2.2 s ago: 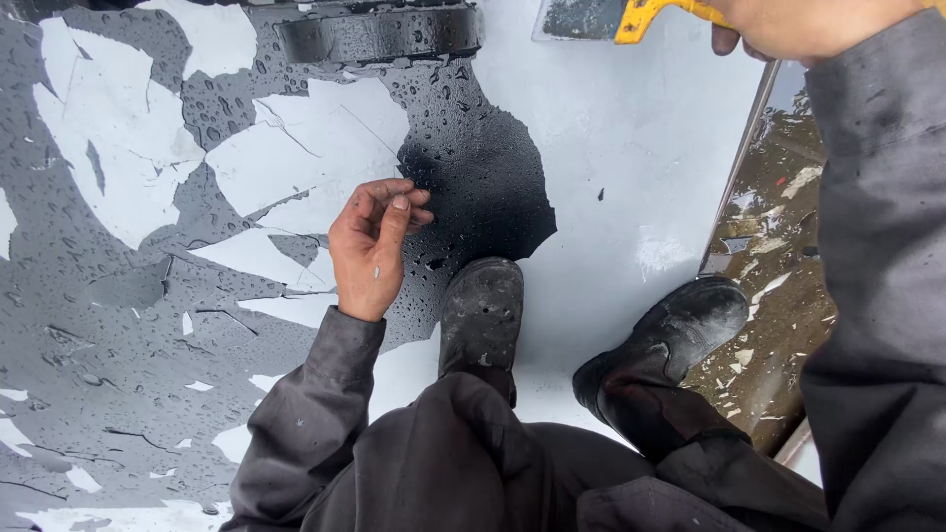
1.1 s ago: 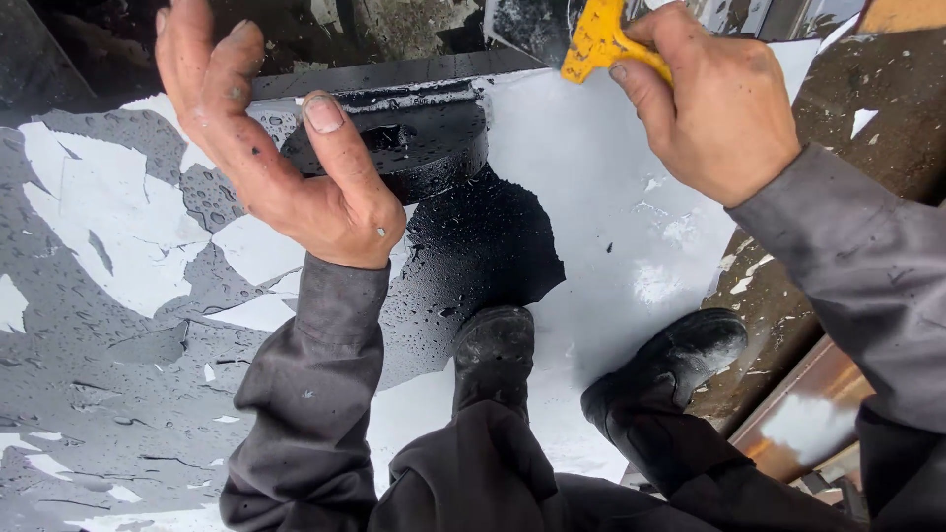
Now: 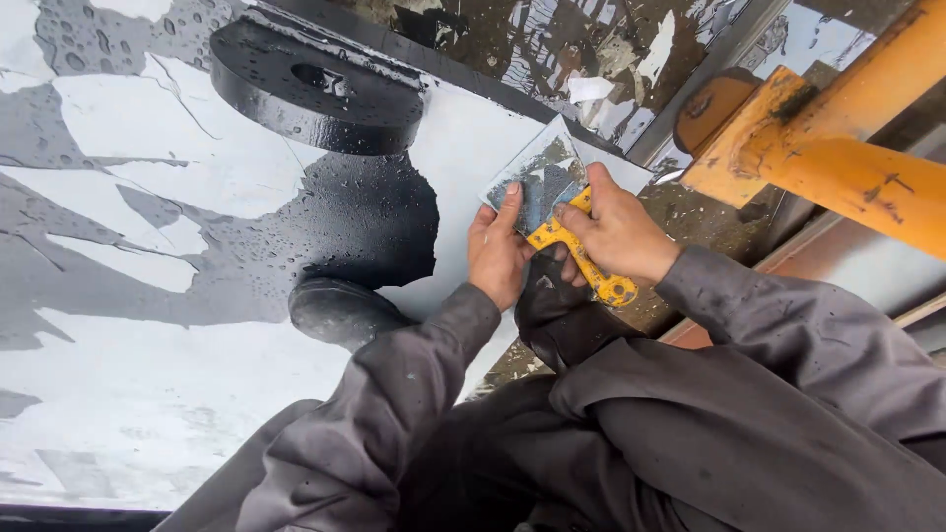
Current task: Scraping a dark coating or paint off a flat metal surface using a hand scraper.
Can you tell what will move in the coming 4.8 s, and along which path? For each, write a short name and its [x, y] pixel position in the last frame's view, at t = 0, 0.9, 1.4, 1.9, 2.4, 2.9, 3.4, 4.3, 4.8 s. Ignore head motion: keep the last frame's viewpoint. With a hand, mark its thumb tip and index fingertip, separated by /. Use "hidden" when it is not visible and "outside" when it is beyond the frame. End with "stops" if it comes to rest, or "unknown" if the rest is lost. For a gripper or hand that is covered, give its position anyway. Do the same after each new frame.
yellow-handled metal scraper: [557, 214] [526, 120] [588, 70] [577, 65] [506, 37] [593, 94] [554, 67] [513, 61] [581, 56]
left hand: [517, 187]/[529, 190] [478, 142]/[508, 129] [510, 129]/[543, 134] [530, 75]/[549, 65] [463, 84]/[509, 76] [536, 96]/[557, 85] [510, 66]/[524, 66] [479, 59]/[501, 54] [560, 142]/[600, 146]
right hand: [557, 212]/[573, 192] [516, 117]/[528, 97] [587, 72]/[589, 39] [571, 60]/[586, 35] [500, 36]/outside [580, 97]/[574, 41] [541, 61]/[543, 19] [492, 50]/[486, 7] [565, 64]/[562, 23]

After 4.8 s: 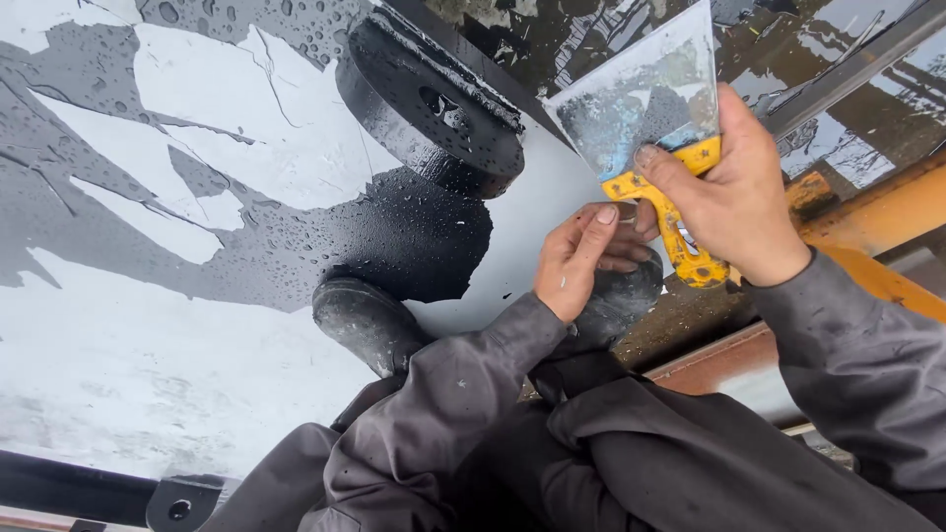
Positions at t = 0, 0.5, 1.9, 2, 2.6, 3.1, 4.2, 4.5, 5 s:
yellow-handled metal scraper: [658, 155] [576, 267] [517, 226] [520, 220] [523, 230] [507, 237] [487, 218] [486, 225] [473, 246]
left hand: [595, 212]/[625, 224] [529, 254]/[546, 249] [476, 237]/[486, 237] [479, 236]/[493, 243] [481, 236]/[493, 256] [447, 184]/[439, 177] [410, 176]/[395, 176] [415, 177]/[398, 170] [428, 181]/[411, 174]
right hand: [641, 156]/[652, 115] [563, 272]/[558, 244] [547, 251]/[555, 245] [550, 244]/[560, 237] [553, 260]/[562, 251] [541, 265]/[554, 254] [525, 229]/[537, 219] [522, 241]/[533, 229] [503, 269]/[526, 263]

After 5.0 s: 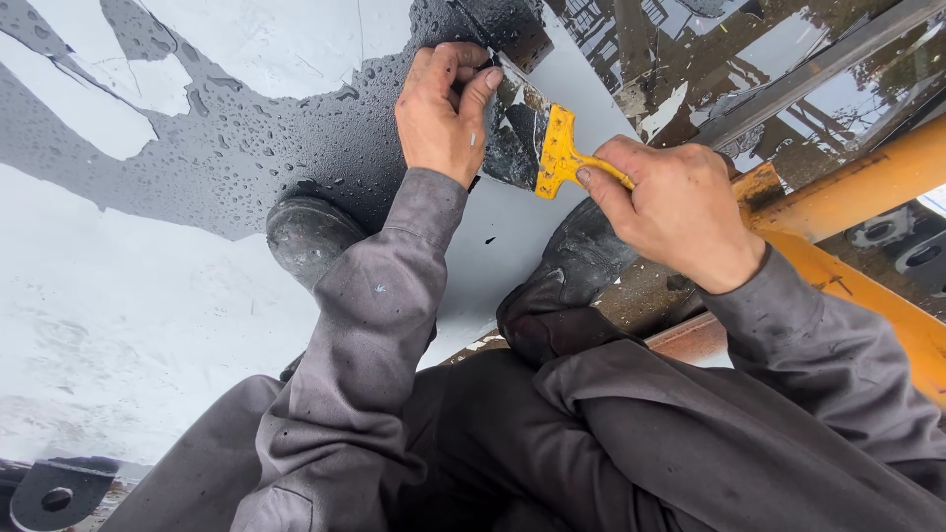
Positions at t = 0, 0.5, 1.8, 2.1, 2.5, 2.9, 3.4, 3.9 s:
yellow-handled metal scraper: [548, 148] [579, 185] [594, 150] [591, 148] [591, 149] [600, 143] [607, 145] [582, 147]
left hand: [497, 69]/[480, 55] [521, 107]/[502, 104] [530, 119]/[502, 138] [525, 113]/[496, 125] [527, 114]/[505, 130] [531, 114]/[512, 132] [542, 109]/[520, 124] [522, 104]/[499, 117]
right hand: [583, 175]/[606, 172] [622, 215]/[628, 203] [640, 164]/[644, 164] [636, 162]/[633, 163] [635, 156]/[629, 163] [643, 153]/[644, 148] [648, 157]/[652, 151] [624, 164]/[624, 163]

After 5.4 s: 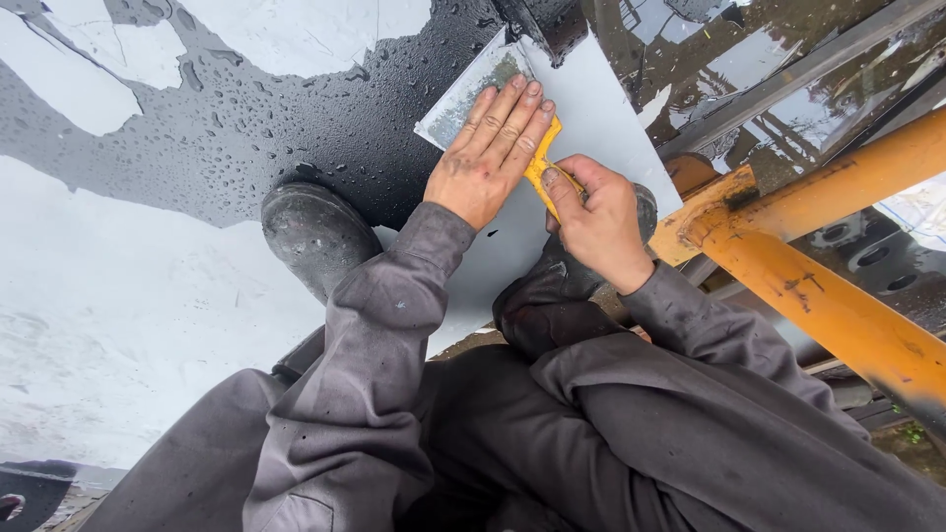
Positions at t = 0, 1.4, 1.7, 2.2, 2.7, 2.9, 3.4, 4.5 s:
yellow-handled metal scraper: [517, 133] [410, 57] [529, 189] [532, 208] [583, 210] [596, 200] [548, 179] [560, 230]
left hand: [515, 150]/[548, 98] [426, 73]/outside [542, 213]/[558, 158] [548, 234]/[570, 187] [587, 261]/[621, 218] [561, 277]/[598, 252] [467, 237]/[459, 206] [315, 231]/[300, 213]
right hand: [549, 176]/[545, 182] [461, 91]/[458, 113] [576, 226]/[580, 235] [563, 242]/[562, 235] [622, 242]/[620, 221] [632, 223]/[635, 211] [577, 202]/[581, 207] [589, 264]/[597, 242]

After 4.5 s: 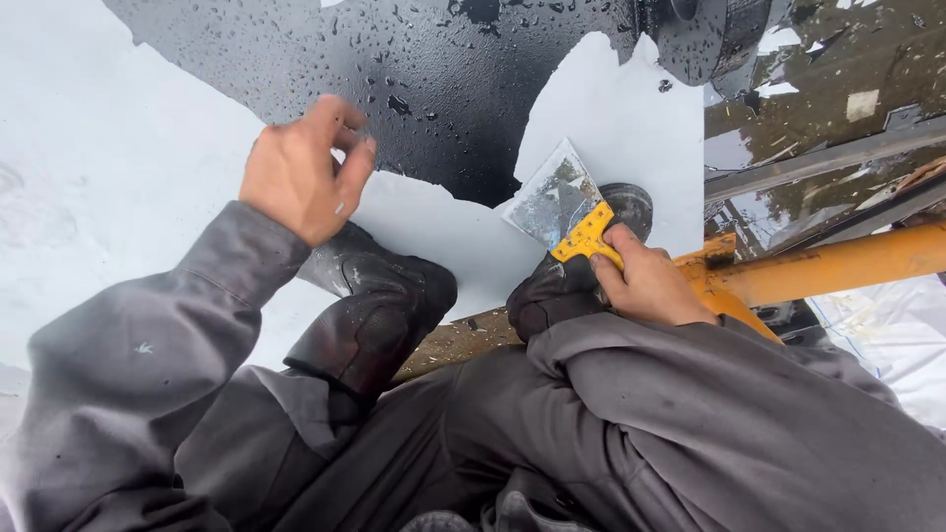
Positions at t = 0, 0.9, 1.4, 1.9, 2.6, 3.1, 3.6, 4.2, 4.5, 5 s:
yellow-handled metal scraper: [576, 225] [514, 180] [526, 175] [633, 138] [477, 175] [443, 129] [453, 153] [344, 40] [400, 96] [411, 227]
dark strip of peeled coating: hidden [467, 143] [525, 57] hidden hidden hidden hidden hidden hidden hidden
left hand: [368, 146]/[357, 125] [469, 236]/[470, 190] [463, 119]/[460, 90] outside [382, 179]/[356, 151] [441, 156]/[457, 151] [434, 185]/[462, 196] [330, 49]/[375, 97] [392, 109]/[421, 140] [394, 227]/[424, 238]
right hand: [597, 261]/[607, 245] [503, 222]/[505, 214] [550, 210]/[544, 209] [660, 164]/[640, 167] [492, 226]/[489, 225] [454, 174]/[448, 172] [466, 202]/[460, 197] [353, 87]/[348, 85] [408, 146]/[406, 162] [408, 265]/[423, 285]

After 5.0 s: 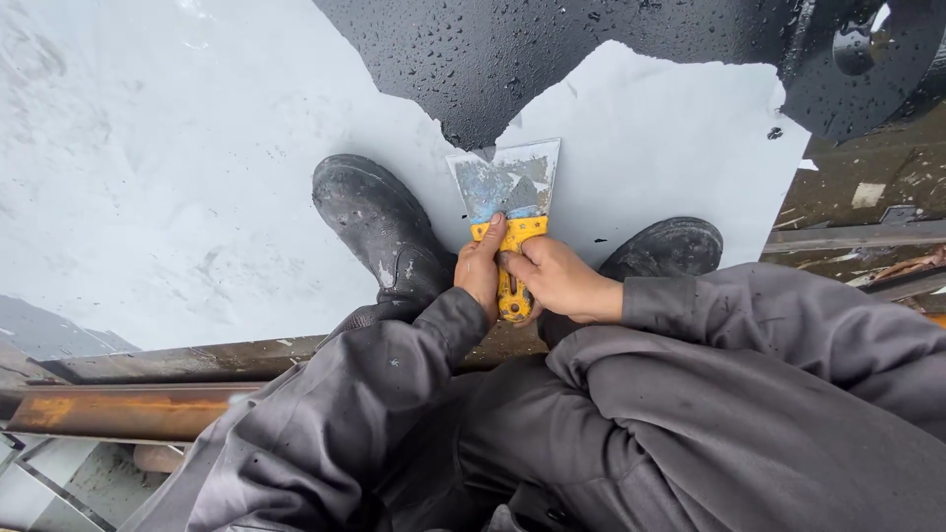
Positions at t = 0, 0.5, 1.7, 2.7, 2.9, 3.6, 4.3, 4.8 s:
yellow-handled metal scraper: [508, 219] [533, 93] [462, 212] [436, 178] [432, 186] [449, 90] [506, 85] [559, 81]
wide dark flake of coating: hidden hidden hidden [440, 98] [434, 96] [427, 19] hidden hidden
left hand: [492, 217]/[517, 231] [520, 90]/[545, 116] [452, 200]/[464, 215] [416, 141]/[407, 140] [412, 147]/[404, 147] [395, 88]/[413, 84] unknown
right hand: [502, 258]/[511, 278] [526, 148]/[520, 169] [459, 246]/[453, 268] [441, 171]/[437, 194] [440, 165]/[440, 196] [451, 107]/[443, 134] unknown

